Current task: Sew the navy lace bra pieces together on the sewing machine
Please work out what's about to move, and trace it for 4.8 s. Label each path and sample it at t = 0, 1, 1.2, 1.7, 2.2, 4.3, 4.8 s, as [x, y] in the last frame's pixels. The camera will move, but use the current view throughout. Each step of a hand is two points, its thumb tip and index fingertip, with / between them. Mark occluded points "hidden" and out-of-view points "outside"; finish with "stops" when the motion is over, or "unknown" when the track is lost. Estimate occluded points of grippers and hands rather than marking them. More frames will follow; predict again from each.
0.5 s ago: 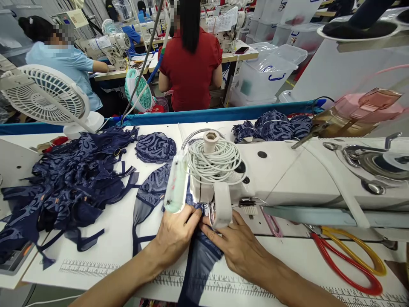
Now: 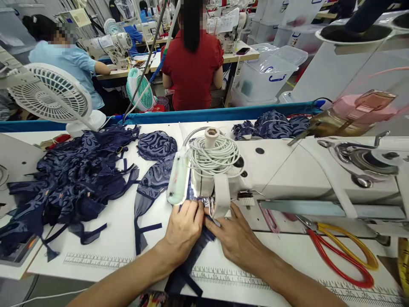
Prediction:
navy lace bra piece with mesh wings: [189, 194] [167, 178] [166, 175] [164, 172] [164, 171] [155, 196] [92, 257]
left hand: [193, 209]/[201, 202] [191, 203]/[195, 208] [191, 212]/[200, 208] [191, 213]/[202, 211] [189, 213]/[202, 208] [170, 234]/[179, 232] [69, 277]/[85, 262]
right hand: [224, 229]/[199, 214] [224, 224]/[200, 211] [225, 227]/[200, 216] [225, 234]/[201, 223] [223, 234]/[201, 219] [189, 231]/[164, 229] [123, 262]/[113, 267]

